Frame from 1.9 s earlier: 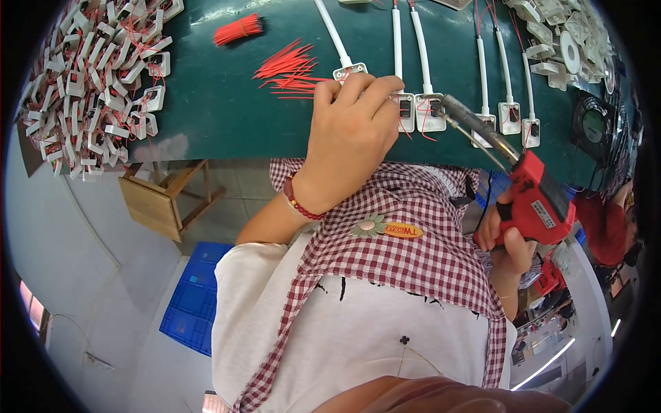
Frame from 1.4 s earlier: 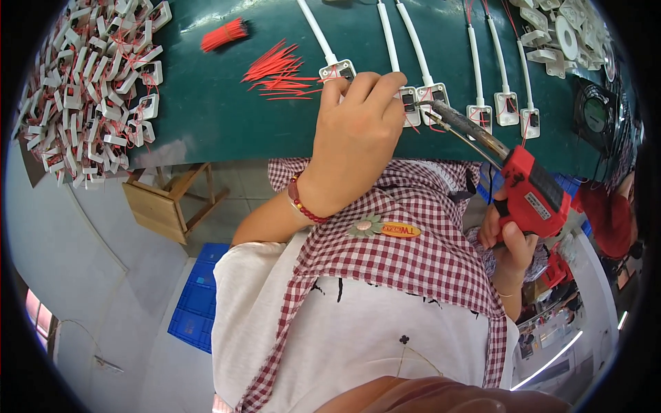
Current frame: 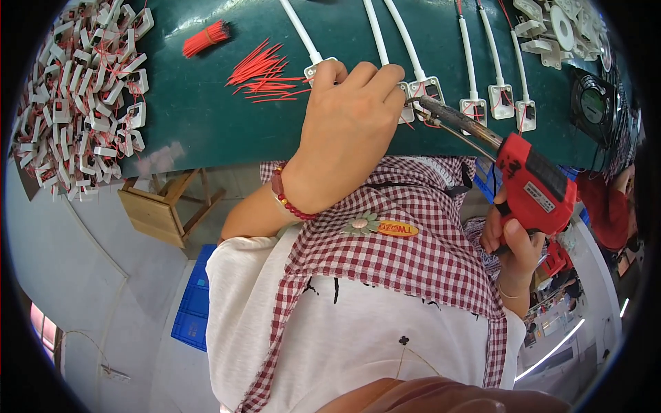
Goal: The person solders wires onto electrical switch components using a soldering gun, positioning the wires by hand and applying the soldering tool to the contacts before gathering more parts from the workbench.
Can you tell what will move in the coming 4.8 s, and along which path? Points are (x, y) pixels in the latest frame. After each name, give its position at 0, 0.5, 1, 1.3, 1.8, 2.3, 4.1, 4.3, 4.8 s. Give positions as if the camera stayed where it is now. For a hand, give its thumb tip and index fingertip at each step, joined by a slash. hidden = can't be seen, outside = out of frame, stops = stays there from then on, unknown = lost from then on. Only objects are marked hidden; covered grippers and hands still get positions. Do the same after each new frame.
red soldering gun: (527, 181) (525, 182) (536, 180) (534, 179) (536, 179) (547, 184) (543, 189) stops
left hand: (389, 105)/(387, 102) (389, 105)/(388, 101) (385, 105)/(387, 101) (384, 105)/(385, 100) (365, 108)/(366, 100) (412, 99)/(416, 99) (417, 106)/(414, 109) stops
right hand: (514, 220)/(500, 192) (512, 222)/(499, 197) (523, 220)/(507, 185) (520, 219)/(504, 184) (525, 217)/(507, 183) (535, 217)/(518, 183) (528, 226)/(513, 194) (524, 226)/(511, 197) (523, 229)/(512, 200)

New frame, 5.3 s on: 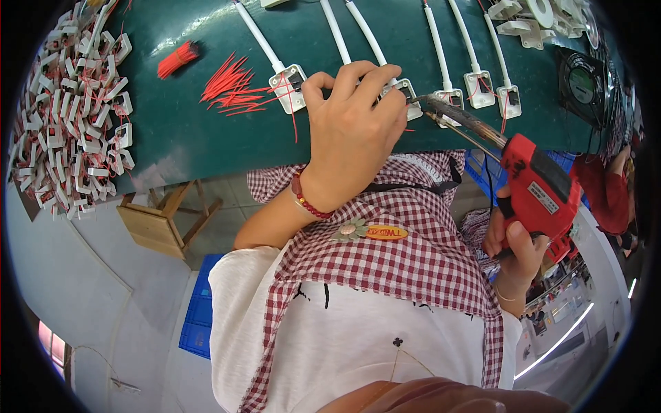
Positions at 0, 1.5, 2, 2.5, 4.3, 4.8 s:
red soldering gun: (532, 183) (537, 183) (552, 196) (542, 193) (538, 190) (547, 192)
white switch with stem and red wires: (449, 107) (449, 107) (456, 110) (452, 109) (463, 113) (467, 114)
left hand: (396, 104)/(393, 104) (373, 101)/(378, 98) (435, 112)/(442, 112) (442, 110)/(442, 107) stops
right hand: (516, 224)/(502, 186) (520, 218)/(513, 193) (541, 225)/(529, 191) (531, 221)/(519, 189) (527, 221)/(515, 193) (535, 222)/(521, 191)

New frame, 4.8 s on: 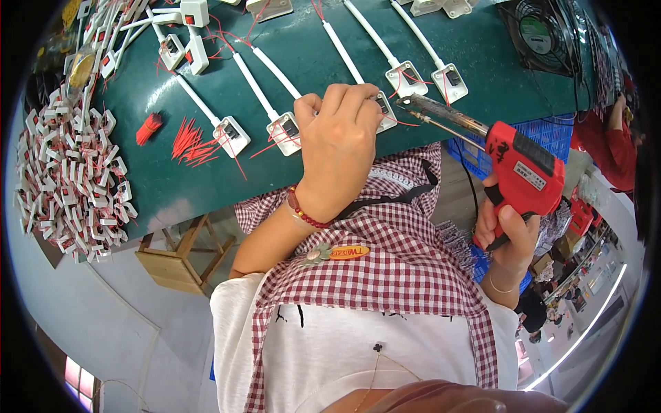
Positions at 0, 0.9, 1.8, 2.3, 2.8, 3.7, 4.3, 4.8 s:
red soldering gun: (517, 168) (510, 162) (521, 150) (543, 157) (550, 151) (555, 144) (564, 103) (576, 73)
white switch with stem and red wires: (230, 136) (230, 136) (230, 136) (230, 136) (294, 123) (340, 131) hidden hidden
white switch with stem and red wires: (286, 133) (286, 133) (286, 133) (286, 133) (332, 109) (374, 114) hidden hidden
white switch with stem and red wires: hidden hidden (349, 135) (349, 135) (349, 135) (365, 139) hidden hidden
white switch with stem and red wires: (380, 113) (402, 126) (387, 125) (387, 125) (387, 125) (376, 125) hidden hidden
left hand: (376, 113)/(375, 110) (365, 116)/(363, 113) (261, 145)/(228, 109) (263, 147)/(239, 115) (273, 90)/(279, 82) (325, 76)/(328, 67) unknown
right hand: (507, 207)/(489, 175) (497, 203)/(485, 180) (503, 186)/(491, 166) (533, 181)/(514, 151) (535, 179)/(515, 142) (543, 167)/(526, 136) (551, 122)/(532, 92) (559, 91)/(536, 57)

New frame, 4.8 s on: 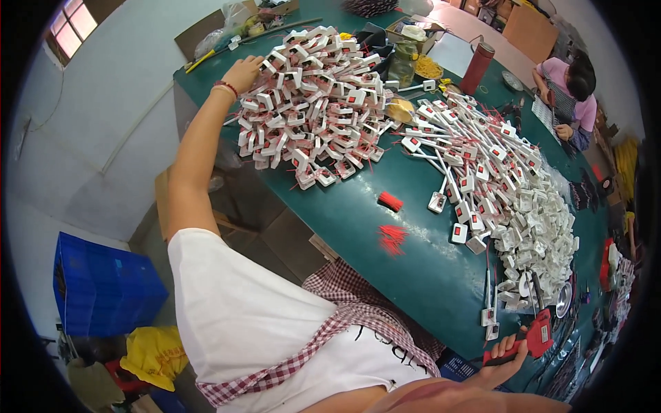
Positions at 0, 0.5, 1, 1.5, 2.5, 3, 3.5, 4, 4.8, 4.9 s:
red soldering gun: (538, 335) (536, 359) (531, 373) (537, 348) (547, 341) (544, 343) (549, 360) (542, 375) (502, 374) (490, 356)
white switch with stem and red wires: (489, 317) (489, 317) (489, 317) (489, 317) (489, 317) (489, 317) (489, 317) (489, 317) (454, 309) (446, 303)
white switch with stem and red wires: (493, 331) (493, 331) (493, 331) (493, 331) (493, 331) (493, 331) (493, 331) (493, 331) (460, 326) (452, 323)
left hand: (253, 73)/(263, 63) (232, 77)/(241, 61) (243, 54)/(257, 57) (267, 51)/(278, 63) (288, 57)/(301, 66) (289, 55)/(303, 63) (249, 52)/(259, 50) (417, 243)/(425, 238) (444, 298)/(461, 301) (438, 293)/(457, 295)
right hand: (526, 340)/(525, 326) (524, 363)/(525, 347) (520, 376)/(524, 360) (527, 354)/(528, 339) (535, 347)/(536, 332) (532, 348)/(534, 333) (539, 361)/(543, 345) (529, 380)/(533, 361) (491, 377)/(493, 360) (480, 360)/(481, 343)

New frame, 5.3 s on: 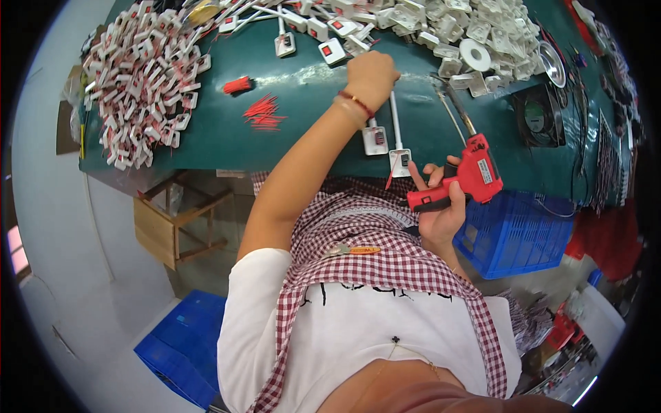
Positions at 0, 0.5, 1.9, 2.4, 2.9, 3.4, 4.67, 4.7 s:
red soldering gun: (476, 170) (487, 173) (483, 208) (478, 217) (479, 215) (488, 213) (503, 213) (507, 212)
white switch with stem and red wires: (375, 140) (375, 140) (385, 156) (387, 157) stops
white switch with stem and red wires: (401, 162) (419, 149) (431, 146) stops
left hand: (399, 74)/(378, 72) (401, 48)/(395, 53) (379, 156)/(376, 153) (383, 157)/(380, 151) (384, 156)/(382, 151) (385, 157)/(382, 151) (373, 139)/(379, 131) (377, 136)/(383, 127)
right hand: (458, 183)/(453, 157) (468, 178)/(467, 155) (468, 229)/(462, 205) (461, 240)/(457, 222) (461, 241)/(457, 227) (469, 238)/(461, 221) (492, 232)/(480, 215) (496, 230)/(484, 212)

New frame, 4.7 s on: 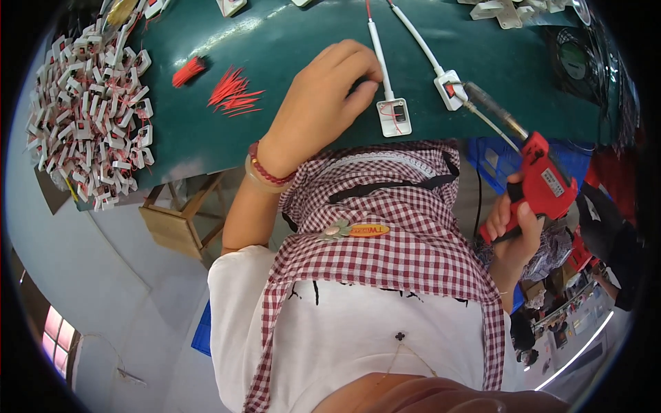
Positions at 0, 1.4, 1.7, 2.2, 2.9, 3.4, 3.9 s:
red soldering gun: (541, 178) (550, 168) (548, 163) (541, 156) (540, 158) (542, 163) (552, 162)
white switch with stem and red wires: hidden (280, 3) outside outside outside outside (346, 102)
left hand: (372, 90)/(379, 79) (278, 12)/outside (274, 6)/outside outside outside outside (344, 73)/(321, 34)
right hand: (530, 202)/(514, 171) (531, 190)/(526, 165) (528, 184)/(522, 160) (522, 178)/(516, 154) (520, 181)/(514, 155) (521, 182)/(515, 156) (535, 178)/(523, 150)

